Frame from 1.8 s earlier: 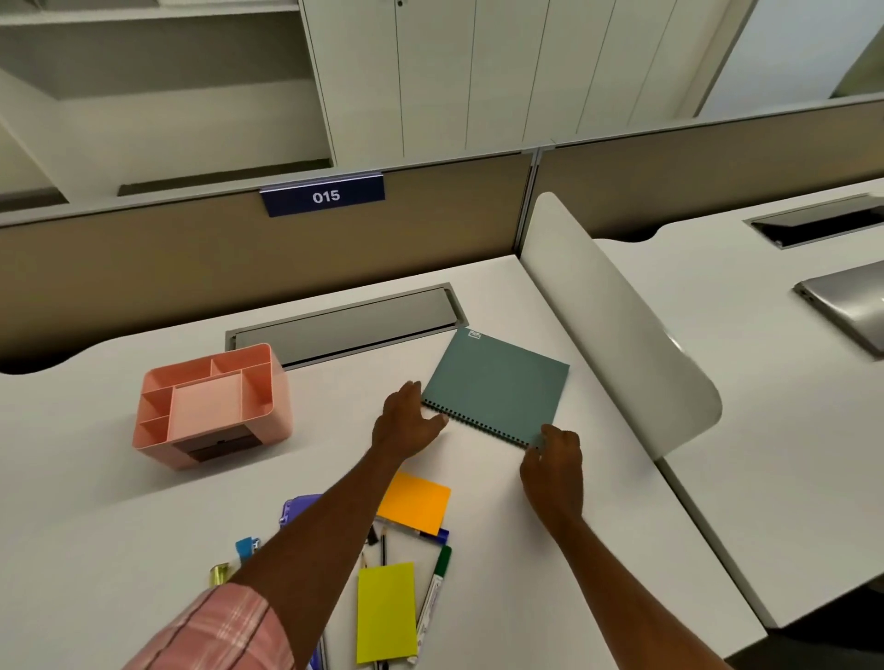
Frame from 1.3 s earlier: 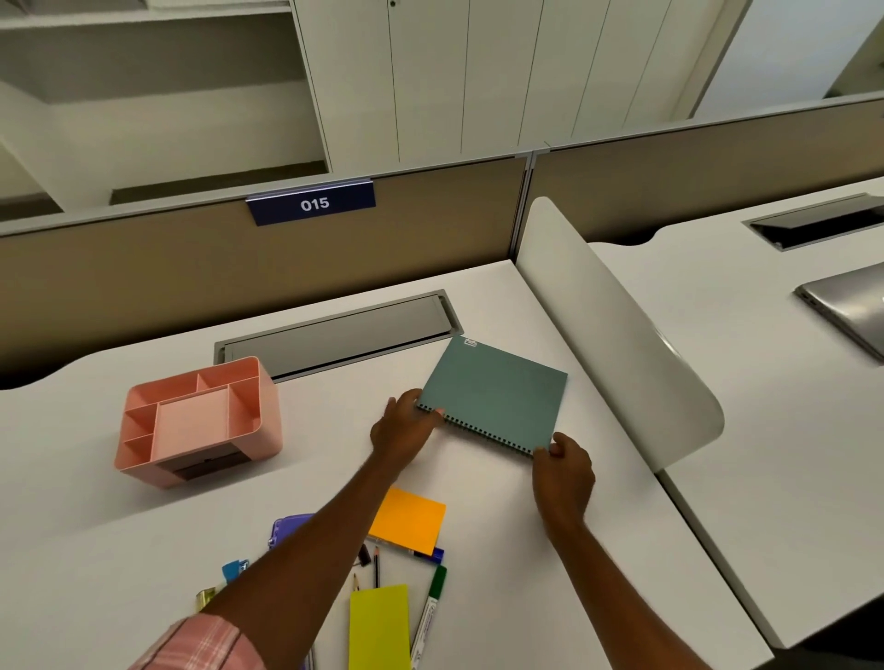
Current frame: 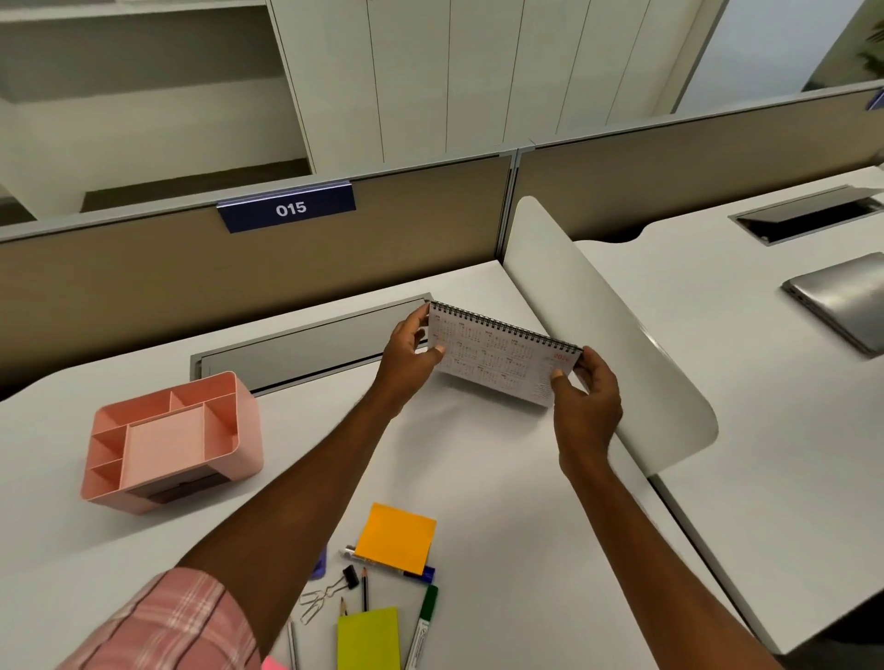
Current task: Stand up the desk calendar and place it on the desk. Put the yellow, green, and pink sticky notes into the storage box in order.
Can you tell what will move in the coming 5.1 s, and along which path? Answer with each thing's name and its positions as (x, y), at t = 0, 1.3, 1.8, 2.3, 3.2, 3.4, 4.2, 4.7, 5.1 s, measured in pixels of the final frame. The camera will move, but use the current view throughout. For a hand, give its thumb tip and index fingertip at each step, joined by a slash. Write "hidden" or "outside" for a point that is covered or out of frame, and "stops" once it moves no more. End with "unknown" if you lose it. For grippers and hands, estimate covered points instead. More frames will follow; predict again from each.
orange-yellow sticky note pad: (396, 539) (396, 539) (396, 539) (396, 539) (396, 539) (400, 536) (391, 522) (264, 438) (173, 396)
left hand: (443, 347)/(430, 306) (429, 407)/(431, 343) (437, 399)/(429, 339) (435, 409)/(418, 339) (372, 500)/(383, 472) (369, 548)/(376, 511) (359, 524)/(368, 514) (230, 449)/(218, 419) (125, 389)/(128, 382)
right hand: (560, 373)/(587, 346) (521, 416)/(542, 380) (521, 404)/(539, 375) (529, 401)/(553, 380) (446, 515)/(466, 477) (390, 578)/(415, 520) (396, 518)/(398, 499) (282, 421)/(270, 415) (196, 367)/(187, 366)

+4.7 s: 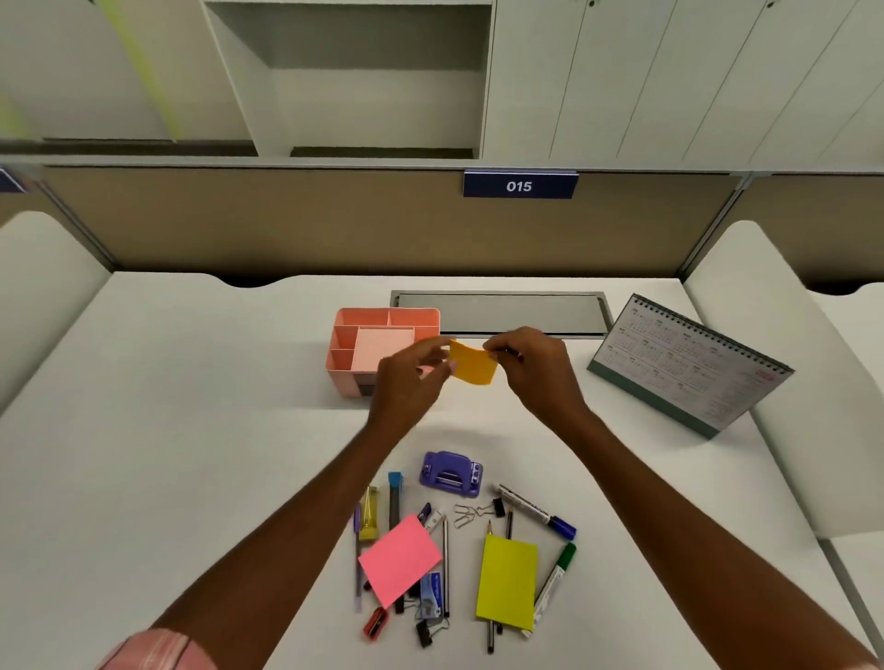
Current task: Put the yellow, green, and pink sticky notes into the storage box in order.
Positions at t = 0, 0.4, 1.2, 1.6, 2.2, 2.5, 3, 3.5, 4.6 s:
orange-yellow sticky note pad: (472, 363) (416, 309) (408, 313) stops
lime green sticky note pad: (507, 582) (507, 582) (507, 582) (507, 582) (507, 582) (507, 582) (507, 582) (505, 578) (450, 372)
left hand: (452, 362)/(446, 337) (395, 293)/(394, 288) (397, 302)/(392, 299) (394, 301)/(390, 301) (390, 304)/(385, 292) (404, 317)/(398, 301) (471, 424)/(475, 411) (502, 540)/(486, 516) (426, 357)/(424, 346)
right hand: (498, 352)/(489, 345) (443, 291)/(435, 289) (424, 310)/(425, 306) (423, 310)/(425, 305) (435, 311)/(440, 297) (449, 327)/(453, 316) (479, 427)/(467, 419) (507, 561)/(507, 523) (479, 361)/(473, 354)

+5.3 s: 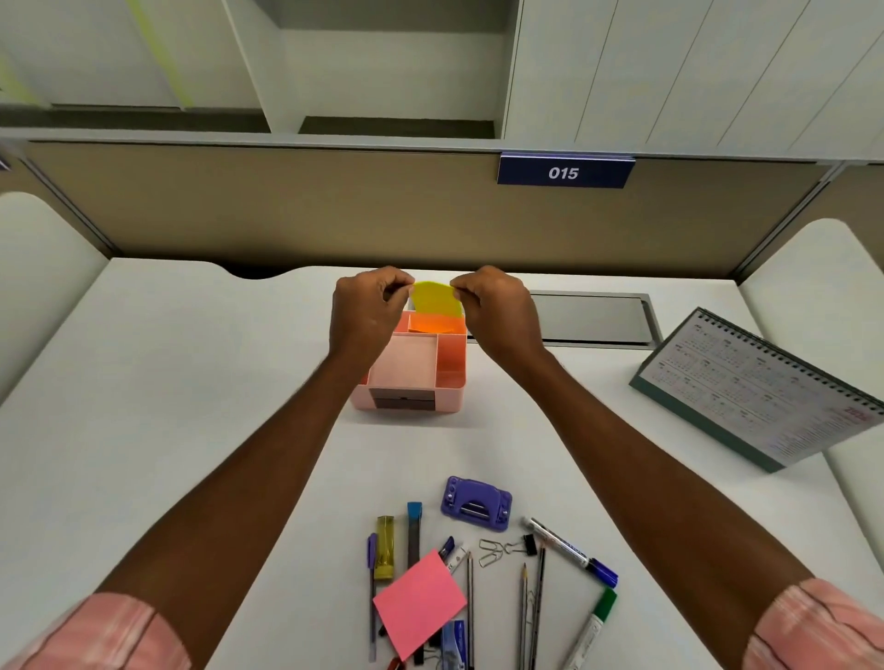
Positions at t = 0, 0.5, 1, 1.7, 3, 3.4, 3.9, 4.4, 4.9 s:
lime green sticky note pad: (437, 298) (430, 318) (431, 319) (436, 327) stops
pink sticky note pad: (418, 604) (418, 604) (418, 604) (418, 604) (446, 521) (447, 375) (437, 304) (432, 317) (429, 320)
left hand: (407, 286)/(407, 280) (408, 308)/(401, 305) (406, 316)/(399, 310) (435, 392)/(433, 386) (438, 494)/(437, 487) (423, 368)/(418, 355) (412, 292)/(411, 283) (408, 312)/(414, 308) (407, 321)/(406, 310)
right hand: (463, 289)/(456, 285) (455, 316)/(451, 314) (452, 330)/(452, 316) (450, 404)/(453, 373) (475, 510)/(467, 499) (477, 369)/(472, 355) (464, 295)/(457, 289) (458, 316)/(449, 310) (455, 336)/(446, 317)

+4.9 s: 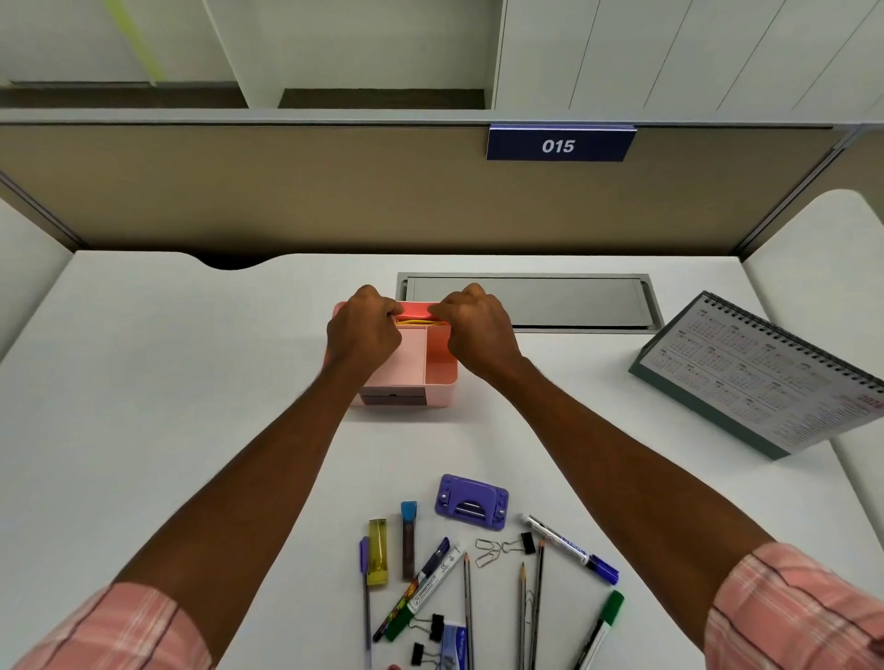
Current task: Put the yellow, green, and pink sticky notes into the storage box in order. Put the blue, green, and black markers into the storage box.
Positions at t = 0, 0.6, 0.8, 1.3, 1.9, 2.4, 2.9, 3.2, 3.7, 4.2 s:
white marker with blue cap: (570, 548) (570, 548) (570, 548) (570, 548) (584, 556) (508, 520) (326, 401) (306, 342) (327, 333) (334, 331)
white marker with green cap: (424, 593) (424, 593) (424, 593) (424, 593) (424, 593) (424, 593) (424, 593) (424, 593) (419, 634) (423, 619)
left hand: (394, 315)/(393, 303) (407, 335)/(409, 321) (443, 397)/(447, 383) (514, 533)/(523, 512) (580, 596)/(586, 561) (519, 528)/(508, 471) (319, 388)/(302, 360) (296, 332)/(285, 313) (323, 325)/(311, 309) (333, 324)/(316, 302)
right hand: (446, 329)/(435, 309) (472, 347)/(459, 322) (496, 388)/(486, 362) (557, 546)/(561, 510) (598, 577)/(594, 554) (539, 538)/(545, 503) (448, 590)/(426, 574) (434, 615)/(409, 592) (439, 627)/(425, 614) (449, 618)/(429, 601)

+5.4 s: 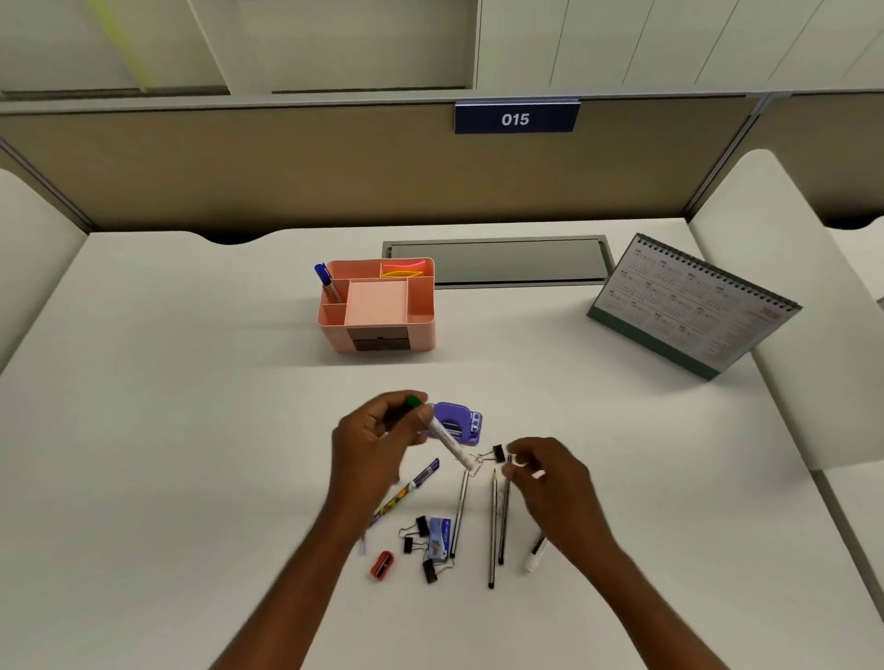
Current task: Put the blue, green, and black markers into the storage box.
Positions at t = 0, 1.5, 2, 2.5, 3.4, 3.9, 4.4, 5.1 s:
white marker with green cap: (442, 434) (341, 284) stops
black and white marker with green cap: (537, 550) (537, 447) (508, 429) (451, 409) (306, 264) (324, 271) (329, 286) (329, 287)
left hand: (424, 412)/(422, 400) (327, 269)/(313, 258) (365, 293)/(353, 281) (461, 403)/(460, 362) (299, 244)/(288, 239) (321, 257)/(309, 255) (328, 277)/(311, 278) (344, 312)/(317, 301)
right hand: (508, 469)/(510, 454) (538, 423)/(545, 408) (508, 405)/(514, 389) (459, 386)/(464, 372) (524, 426)/(517, 418) (531, 425)/(525, 417) (533, 431)/(525, 423) (507, 474)/(522, 459)

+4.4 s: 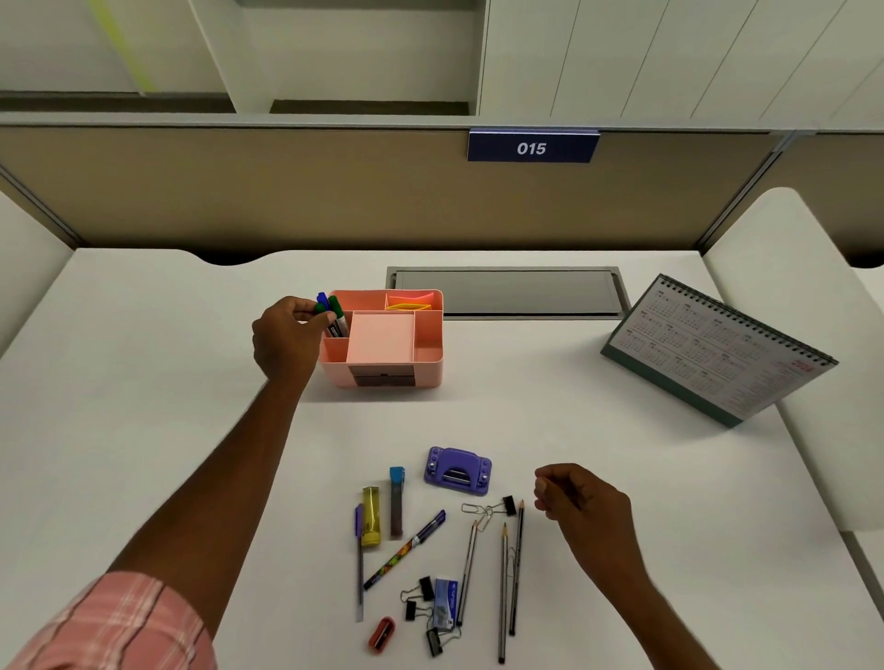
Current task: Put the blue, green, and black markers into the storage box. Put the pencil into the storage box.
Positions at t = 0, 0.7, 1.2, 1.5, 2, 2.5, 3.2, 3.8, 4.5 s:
dark striped pencil: (518, 566) (518, 566) (540, 573) (513, 573) (365, 413) (305, 331) (323, 338) stops
grey striped pencil: (503, 591) (503, 591) (503, 591) (503, 591) (503, 591) (522, 590) (517, 577) (495, 526) (414, 459)
left hand: (328, 310)/(310, 309) (344, 351)/(316, 338) (477, 479)/(478, 479) (489, 496)/(488, 492) (334, 382)/(327, 370) (278, 292)/(272, 289) (316, 312)/(305, 309) (430, 427)/(431, 416) (386, 423)/(384, 414)
right hand: (548, 488)/(540, 479) (517, 530)/(533, 512) (529, 537)/(532, 519) (491, 529)/(502, 519) (499, 555)/(520, 546) (518, 549)/(517, 544) (501, 540)/(507, 528) (485, 502)/(484, 486) (468, 519)/(479, 515)

